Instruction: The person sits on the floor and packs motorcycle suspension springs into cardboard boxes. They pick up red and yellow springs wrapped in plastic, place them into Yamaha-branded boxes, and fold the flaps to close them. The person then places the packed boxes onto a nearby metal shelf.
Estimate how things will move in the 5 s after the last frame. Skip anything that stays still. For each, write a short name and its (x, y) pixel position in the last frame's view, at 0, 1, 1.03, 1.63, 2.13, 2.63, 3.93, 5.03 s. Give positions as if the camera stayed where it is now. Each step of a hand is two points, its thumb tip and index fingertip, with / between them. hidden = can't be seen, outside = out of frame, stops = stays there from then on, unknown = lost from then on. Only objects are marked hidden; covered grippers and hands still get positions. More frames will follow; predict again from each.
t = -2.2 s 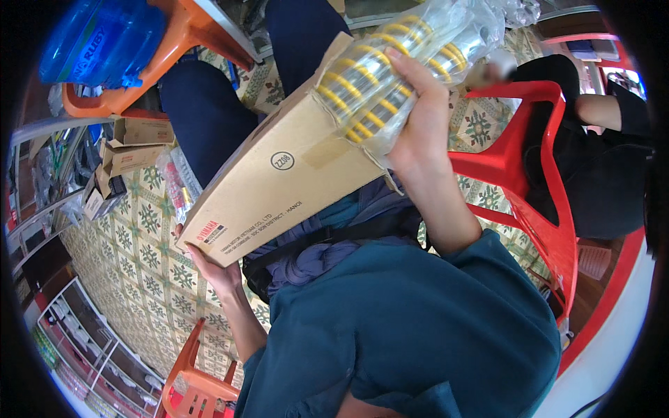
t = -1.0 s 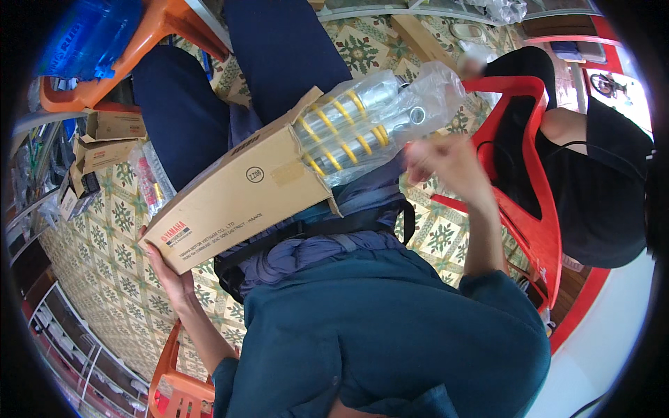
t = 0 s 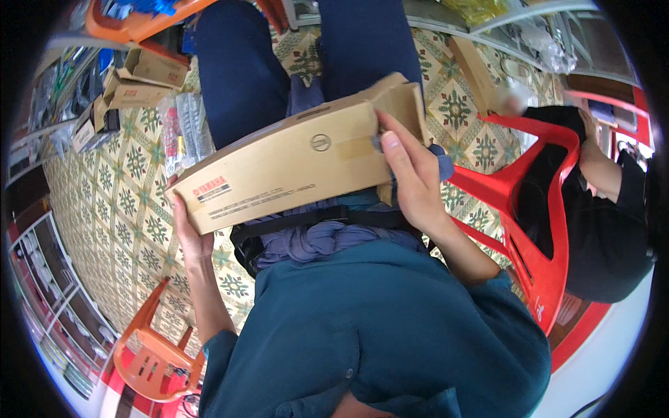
long brown Yamaha cardboard box: (287, 162) (307, 166) (306, 164) (289, 161) (286, 156) (286, 159) (286, 160) (281, 158)
right hand: (381, 139)/(370, 118) (376, 110)/(380, 74) (368, 115)/(370, 84) (385, 216)/(386, 116) (398, 161)/(381, 127) (394, 163)/(374, 122) (381, 148)/(381, 120) (349, 169)/(372, 116)

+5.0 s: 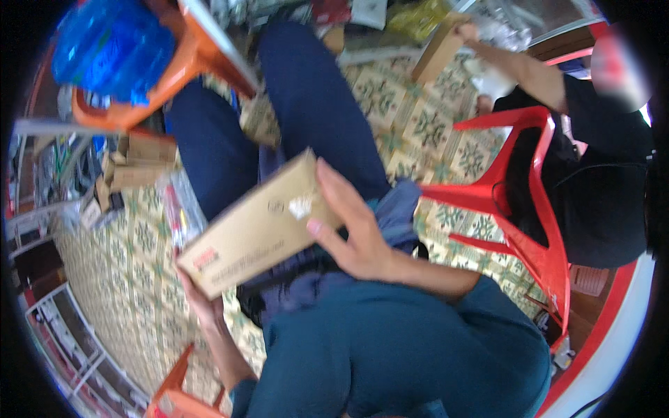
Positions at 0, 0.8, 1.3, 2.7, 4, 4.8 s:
long brown Yamaha cardboard box: (261, 226) (363, 70) outside outside outside outside
left hand: (175, 271)/(177, 247) (227, 165)/(248, 140) outside outside (117, 167)/(114, 164) (137, 155)/(118, 143)
right hand: (313, 225)/(322, 172) (442, 25)/(439, 18) outside outside (413, 55)/(400, 59) (306, 40)/(314, 32)

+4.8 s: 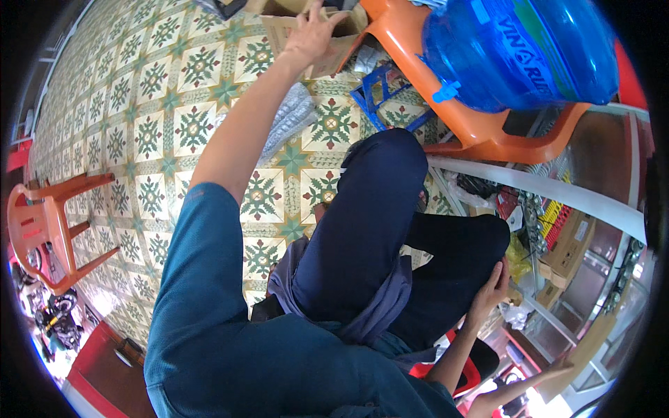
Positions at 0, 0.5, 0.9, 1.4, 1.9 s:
empty brown Yamaha cardboard box: (334, 42) (335, 53) (402, 183) (386, 277) (376, 243)
left hand: (330, 45)/(344, 12) (322, 65)/(320, 47) (329, 229)/(372, 220) (360, 322)/(363, 349) (335, 334)/(315, 240)
right hand: (500, 265)/(503, 258) (504, 274)/(507, 266) (479, 308)/(514, 294) (442, 270)/(446, 245) (432, 233)/(421, 216)

